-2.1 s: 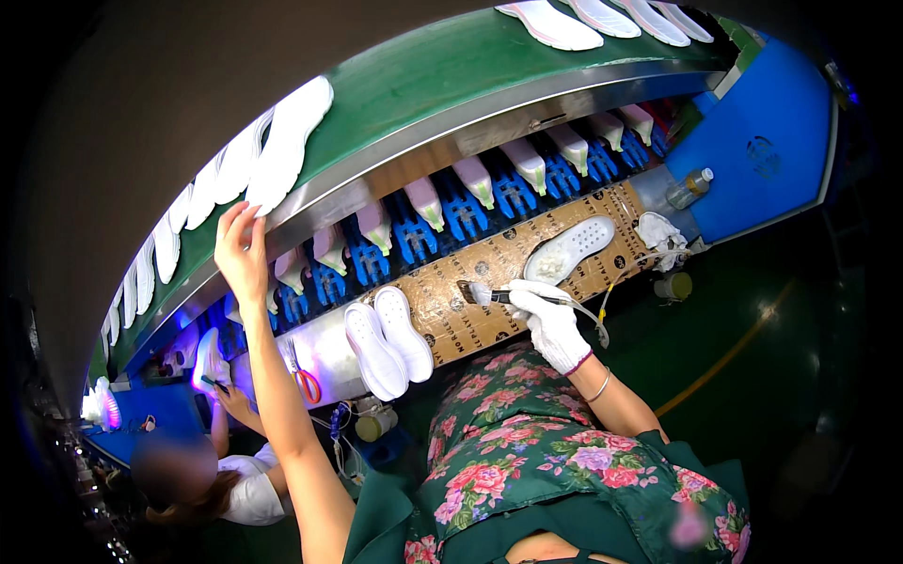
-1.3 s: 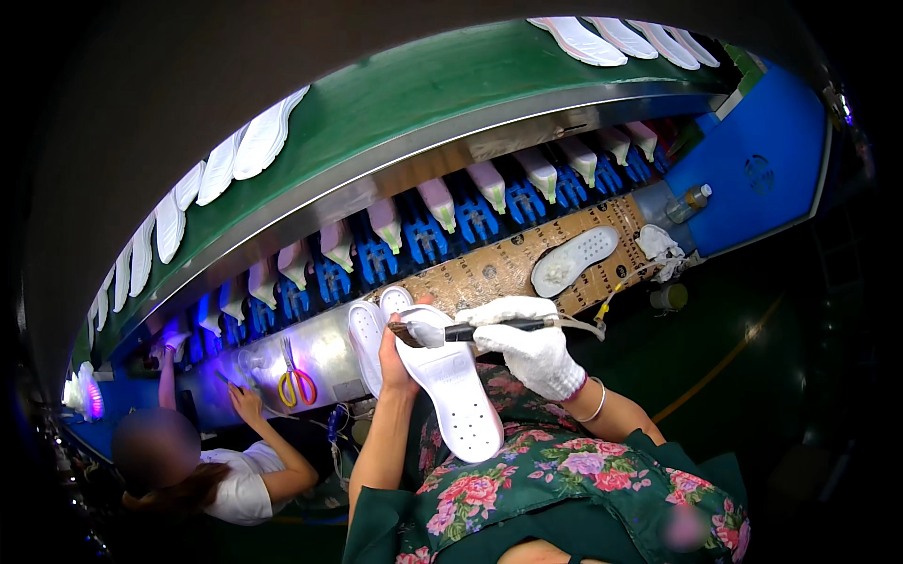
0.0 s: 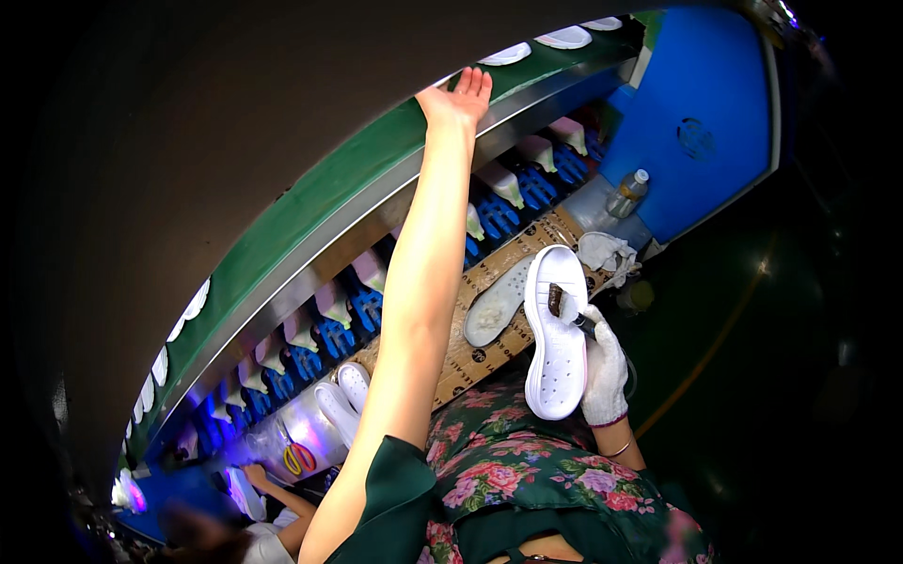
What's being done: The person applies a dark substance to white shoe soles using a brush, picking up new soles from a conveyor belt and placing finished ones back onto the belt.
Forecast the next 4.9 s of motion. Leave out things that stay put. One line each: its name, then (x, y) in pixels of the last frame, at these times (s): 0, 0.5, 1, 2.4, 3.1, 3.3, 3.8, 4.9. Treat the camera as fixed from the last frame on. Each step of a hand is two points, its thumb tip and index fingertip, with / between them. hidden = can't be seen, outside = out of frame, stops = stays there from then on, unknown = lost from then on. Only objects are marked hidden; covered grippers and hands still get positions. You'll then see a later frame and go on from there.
glue brush with hose: (578, 319) (558, 315) (524, 324) (535, 326) (483, 309) (427, 344) (363, 395) (305, 440)
white shoe sole: (556, 333) (540, 334) (515, 346) (516, 344) (462, 329) (413, 350) (387, 399) (326, 414)
white shoe sole: (431, 94) (418, 121) (406, 222) (436, 91) (435, 71) (435, 71) hidden hidden
left hand: (407, 62)/(450, 69) (382, 92)/(408, 83) (435, 302)/(436, 250) (395, 85)/(443, 64) (390, 301)/(431, 282) (359, 343)/(407, 309) (332, 400)/(374, 363) (283, 424)/(312, 377)
right hand: (602, 324)/(584, 308) (584, 317)/(565, 304) (551, 323)/(528, 311) (557, 327)/(541, 315) (502, 311)/(480, 297) (443, 345)/(433, 326) (378, 401)/(365, 385) (332, 453)/(310, 451)

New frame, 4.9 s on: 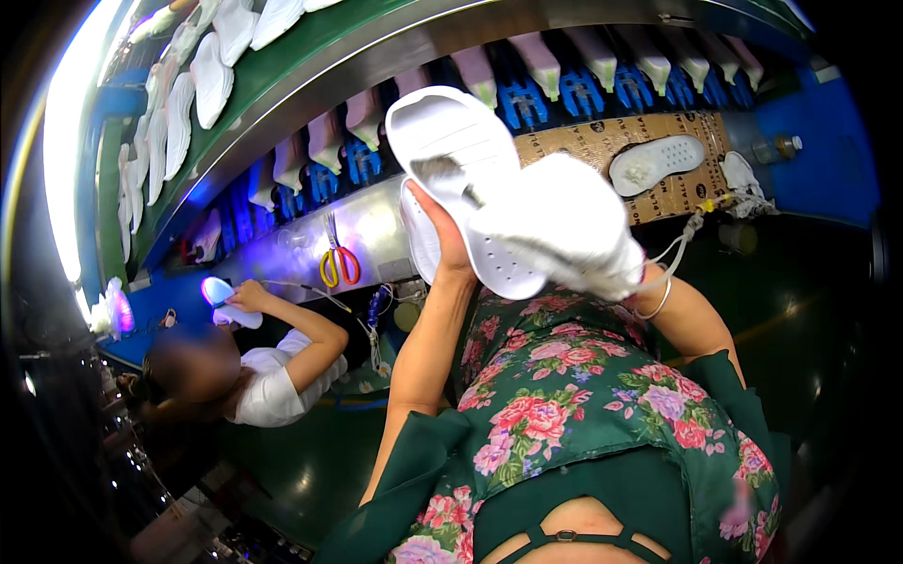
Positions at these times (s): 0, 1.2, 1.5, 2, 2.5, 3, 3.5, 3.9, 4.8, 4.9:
glue brush with hose: (477, 197) (486, 219) (493, 269) (484, 249) (578, 127) (533, 112) (530, 117) (535, 134) (540, 171) (544, 169)
white shoe sole: (463, 190) (434, 131) (480, 142) (516, 175) (426, 22) (465, 109) (504, 163) (498, 150) (484, 132) (484, 127)
left hand: (398, 187)/(465, 137) (353, 125)/(458, 81) (396, 111)/(508, 114) (518, 121)/(546, 130) outside (389, 125)/(458, 65) (470, 185)/(522, 138) (462, 178)/(531, 132) (451, 149)/(518, 109) (452, 148)/(521, 107)
right hand: (507, 230)/(488, 215) (500, 262)/(489, 248) (506, 291)/(495, 278) (509, 267)/(498, 257) (616, 126)/(592, 105) (581, 126)/(564, 95) (550, 184)/(539, 157) (568, 194)/(572, 145) (552, 222)/(549, 180) (560, 217)/(558, 184)

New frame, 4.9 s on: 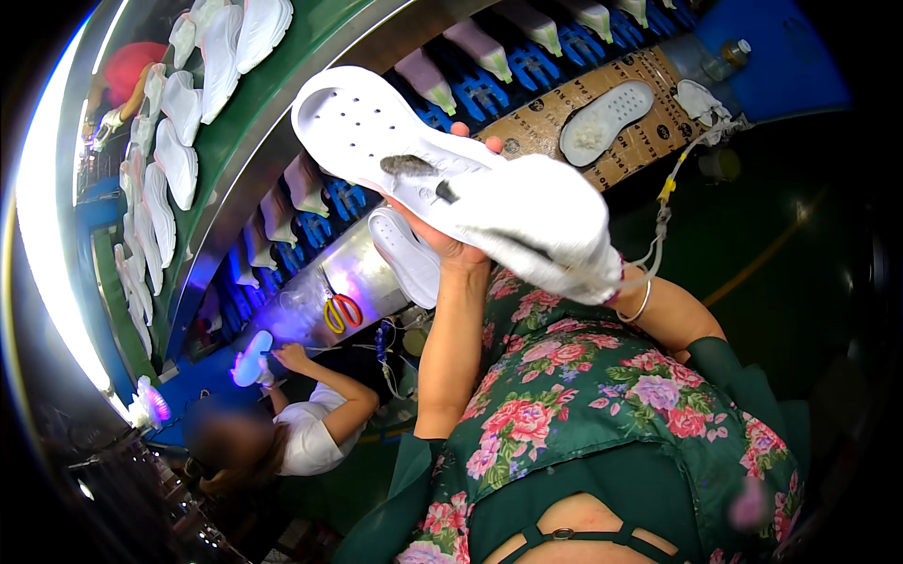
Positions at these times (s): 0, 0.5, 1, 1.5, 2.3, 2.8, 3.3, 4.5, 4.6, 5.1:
glue brush with hose: (449, 192) (456, 253) (463, 250) (468, 275) (507, 130) (555, 184) (636, 158) (439, 205) (424, 215) (393, 192)
white shoe sole: (402, 158) (386, 162) (398, 138) (451, 132) (461, 126) (466, 105) outside hidden hidden hidden
white shoe sole: (397, 239) (397, 239) (397, 239) (397, 239) (397, 239) (397, 239) hidden (433, 273) (447, 277) (421, 241)
left hand: (380, 189)/(432, 125) (346, 195)/(424, 122) (323, 190)/(426, 107) (331, 163)/(453, 115) (386, 144)/(468, 112) (411, 141)/(479, 104) outside (360, 215)/(354, 191) (385, 210)/(387, 187) (354, 238)/(436, 189)
right hand: (484, 230)/(463, 203) (489, 262)/(473, 247) (496, 267)/(480, 259) (499, 295)/(479, 288) (539, 150)/(529, 126) (575, 195)/(565, 174) (652, 167)/(648, 153) (474, 199)/(456, 178) (456, 211)/(440, 193) (423, 204)/(405, 180)

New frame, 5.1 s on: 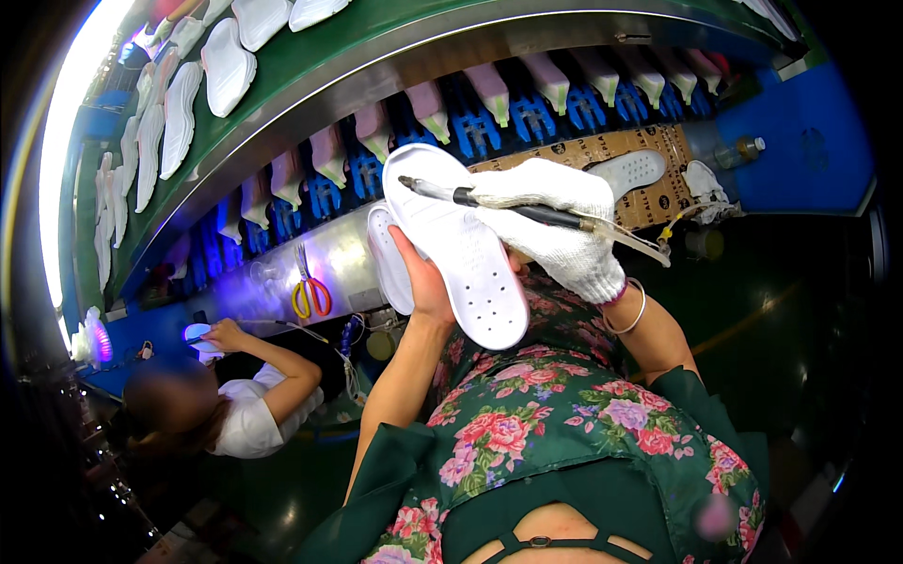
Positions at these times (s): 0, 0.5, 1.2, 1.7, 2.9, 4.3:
glue brush with hose: (467, 197) (463, 221) (470, 235) (449, 276) (491, 260) (489, 176)
white shoe sole: (454, 247) (457, 239) (422, 200) (395, 189) (470, 139) (490, 164)
left hand: (385, 225)/(485, 204) (389, 229)/(440, 184) (338, 217)/(439, 167) (310, 209)/(392, 147) (385, 72)/(501, 99) (437, 207)/(493, 163)
right hand: (491, 218)/(483, 191) (488, 247)/(477, 224) (491, 264)/(480, 247) (469, 307)/(456, 297) (513, 267)/(502, 247) (506, 225)/(496, 199)

